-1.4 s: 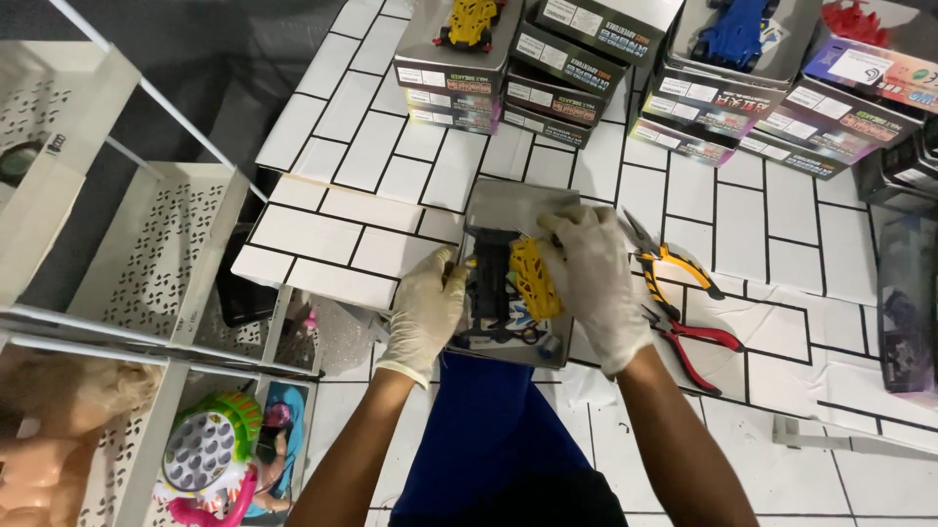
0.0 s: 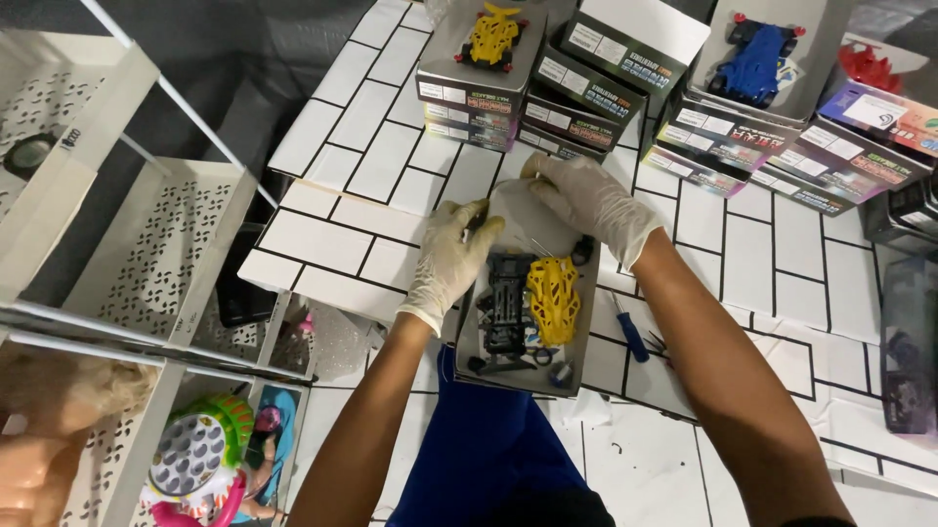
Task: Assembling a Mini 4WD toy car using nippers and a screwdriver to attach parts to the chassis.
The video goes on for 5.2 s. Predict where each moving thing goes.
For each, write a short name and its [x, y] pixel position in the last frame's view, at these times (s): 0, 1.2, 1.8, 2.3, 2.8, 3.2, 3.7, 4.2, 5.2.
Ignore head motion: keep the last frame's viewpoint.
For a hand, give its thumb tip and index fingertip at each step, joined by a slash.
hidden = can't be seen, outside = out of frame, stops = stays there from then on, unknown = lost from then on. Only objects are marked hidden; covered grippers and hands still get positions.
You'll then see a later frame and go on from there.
gray cardboard box tray: [528, 285] [534, 275] [526, 272] [523, 279] [477, 253] [435, 265] [437, 276] [462, 283] [479, 351]
printed Mini 4WD box lid: [516, 384] [517, 394] [517, 394] [517, 394] [517, 394] [536, 318] [523, 273] [517, 254] [486, 259]
left hand: [506, 223]/[490, 207] [503, 251]/[496, 208] [496, 244]/[473, 206] [467, 228]/[474, 216] [419, 251]/[420, 241] [372, 262]/[376, 254] [386, 263]/[388, 253] [414, 267]/[401, 260] [414, 263]/[426, 254]
right hand: [539, 192]/[531, 179] [551, 176]/[540, 161] [521, 214]/[524, 192] [487, 204]/[492, 189] [568, 195]/[569, 180] [599, 307]/[601, 257] [577, 273]/[598, 229] [580, 270]/[584, 195] [506, 338]/[512, 276]

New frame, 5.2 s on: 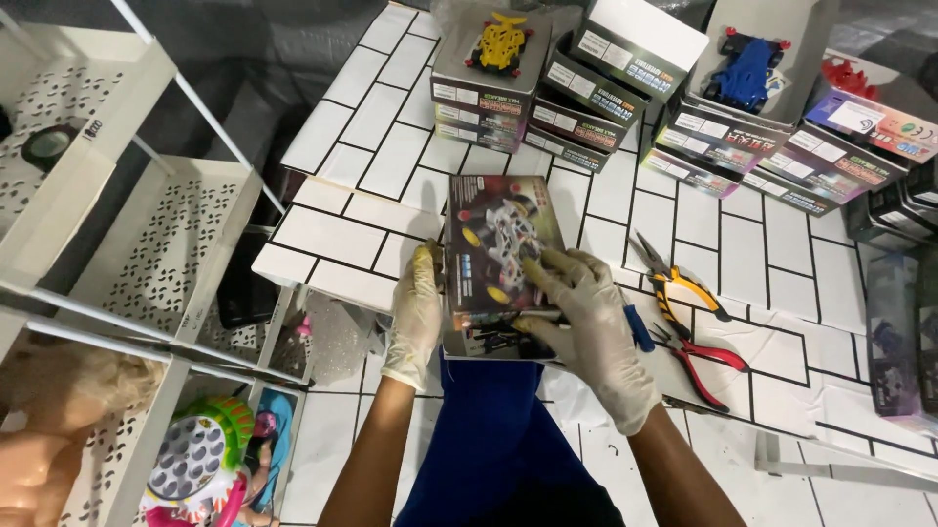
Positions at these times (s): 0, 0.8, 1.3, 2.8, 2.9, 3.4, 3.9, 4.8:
printed Mini 4WD box lid: [504, 249] [501, 272] [503, 276] [499, 265] [499, 265] [495, 270] [495, 273] [629, 269]
left hand: [435, 253]/[441, 247] [449, 365]/[467, 310] [453, 364]/[462, 320] [528, 341]/[553, 313] [526, 344]/[555, 317] [523, 347]/[554, 321] [505, 356]/[485, 301] [578, 384]/[540, 321]
right hand: [520, 327]/[526, 267] [527, 362]/[555, 286] [526, 359]/[565, 290] [536, 362]/[551, 351] [536, 357]/[550, 350] [554, 367]/[560, 333] [548, 353]/[556, 310] [696, 386]/[698, 353]

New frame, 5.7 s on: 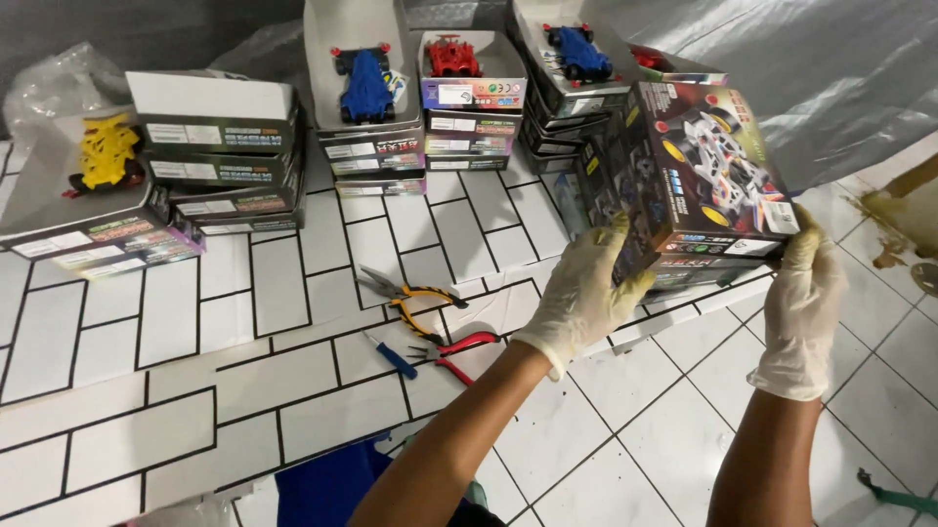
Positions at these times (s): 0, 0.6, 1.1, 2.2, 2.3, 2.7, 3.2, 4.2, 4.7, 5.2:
blue screwdriver: [393, 357] [390, 372] [376, 370] [381, 332] [382, 333] [400, 331] stops
yellow-handled long-nose pliers: [412, 299] [413, 302] [431, 289] stops
red-handled nippers: [454, 353] [438, 362] [482, 306] [496, 319] stops
gray cardboard box tray: [85, 179] [85, 179] [85, 179] [68, 182] [48, 209] [100, 408] [268, 405] [254, 418] stops
yellow toy car body shell: [107, 152] [107, 152] [107, 152] [107, 152] [107, 152] [107, 152] [107, 152] [329, 414] stops
black toy car chassis: [104, 177] [104, 177] [104, 177] [104, 177] [104, 177] [104, 177] [104, 177] [328, 434] [321, 436] [304, 422]
left hand: [653, 273]/[628, 210] [389, 379]/[381, 340] [385, 375]/[366, 333] [2, 243]/outside outside outside outside/[244, 506] [254, 429]/[211, 416] [226, 416]/[223, 391] [272, 416]/[242, 383]
right hand: [813, 229]/[794, 204] [435, 379]/[418, 341] [477, 317]/[475, 287] [405, 330]/[389, 317] [408, 332]/[390, 317] [421, 340]/[404, 312] [309, 387]/[301, 362] [264, 417]/[258, 399] [253, 440]/[250, 419] [243, 423]/[239, 397]

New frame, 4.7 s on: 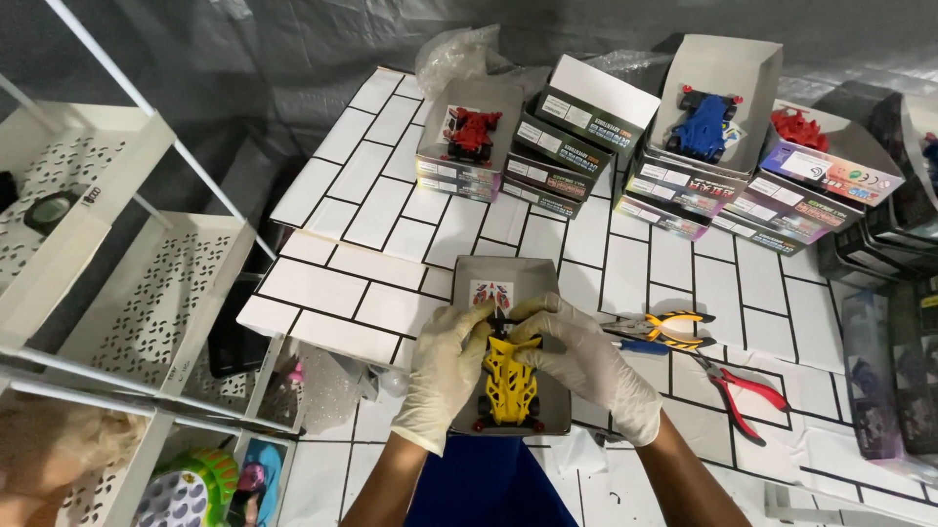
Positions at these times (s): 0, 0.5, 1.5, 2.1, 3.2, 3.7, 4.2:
yellow toy car body shell: [510, 378] [514, 373] [489, 372] [514, 348] stops
black toy car chassis: [509, 391] [504, 370] [480, 337] [513, 328] [516, 334] [517, 328] [512, 326]
left hand: [485, 330]/[496, 310] [536, 350]/[515, 312] [515, 349]/[504, 315] [524, 350]/[504, 299] [520, 350]/[516, 294] [520, 352]/[513, 285] [518, 348]/[495, 278]
right hand: [508, 360]/[515, 343] [518, 343]/[523, 321] [544, 328]/[523, 301] [520, 310]/[523, 303] [527, 317]/[536, 308] [524, 313]/[531, 305] [509, 314]/[512, 299]

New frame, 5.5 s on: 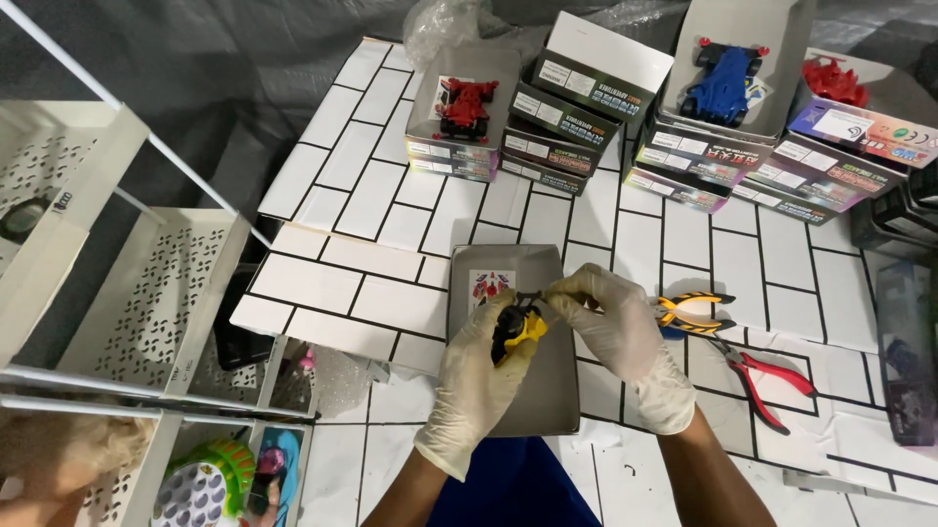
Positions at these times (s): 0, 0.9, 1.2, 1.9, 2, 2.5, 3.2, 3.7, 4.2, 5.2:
yellow toy car body shell: [525, 331] [468, 321] [469, 333] [466, 332] [471, 326] [471, 317] [488, 307] [483, 312] [500, 322] [521, 318]
black toy car chassis: [510, 322] [459, 326] [462, 335] [463, 336] [465, 330] [465, 323] [476, 310] [471, 315] [468, 308] [458, 328]
left hand: [528, 340]/[511, 292] [462, 319]/[429, 289] [457, 341]/[430, 309] [460, 327]/[432, 305] [464, 322]/[435, 299] [471, 310]/[433, 289] [481, 305]/[456, 287] [477, 307]/[449, 294] [496, 311]/[460, 290] [449, 318]/[412, 280]
right hand: [553, 299]/[548, 294] [532, 342]/[539, 341] [528, 343]/[545, 344] [536, 354]/[531, 335] [528, 360]/[526, 329] [524, 367]/[533, 370] [518, 381]/[511, 373] [518, 379]/[508, 375] [496, 371]/[512, 291] [518, 364]/[540, 302]

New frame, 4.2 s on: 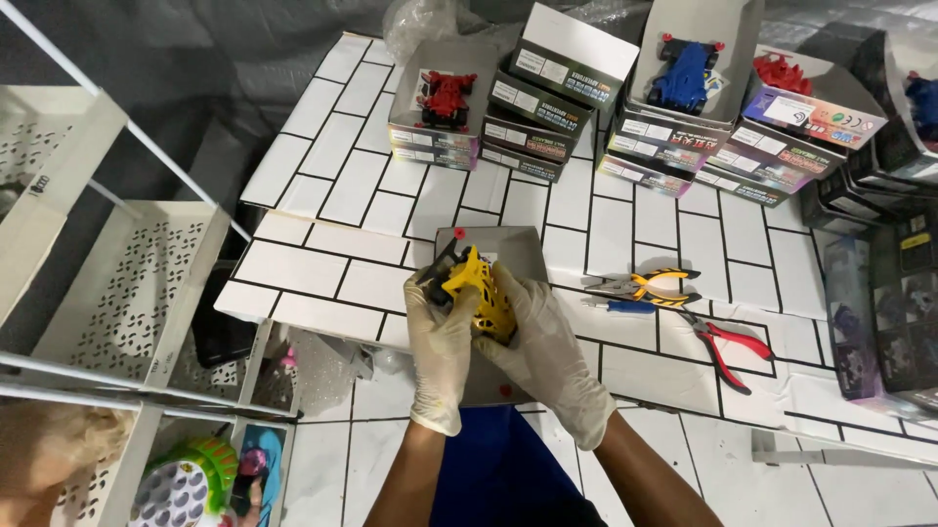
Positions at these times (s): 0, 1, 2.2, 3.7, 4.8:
yellow toy car body shell: [485, 296] [505, 292] [511, 350] [507, 333] [507, 333]
black toy car chassis: [454, 283] [445, 304] [431, 308] [483, 328] [471, 340]
left hand: [482, 285]/[446, 266] [436, 294]/[399, 259] [401, 308]/[397, 288] [466, 277]/[466, 268] [469, 286]/[467, 283]
right hand: [481, 346]/[496, 268] [503, 338]/[523, 277] [482, 336]/[473, 313] [475, 299]/[485, 269] [509, 293]/[498, 275]

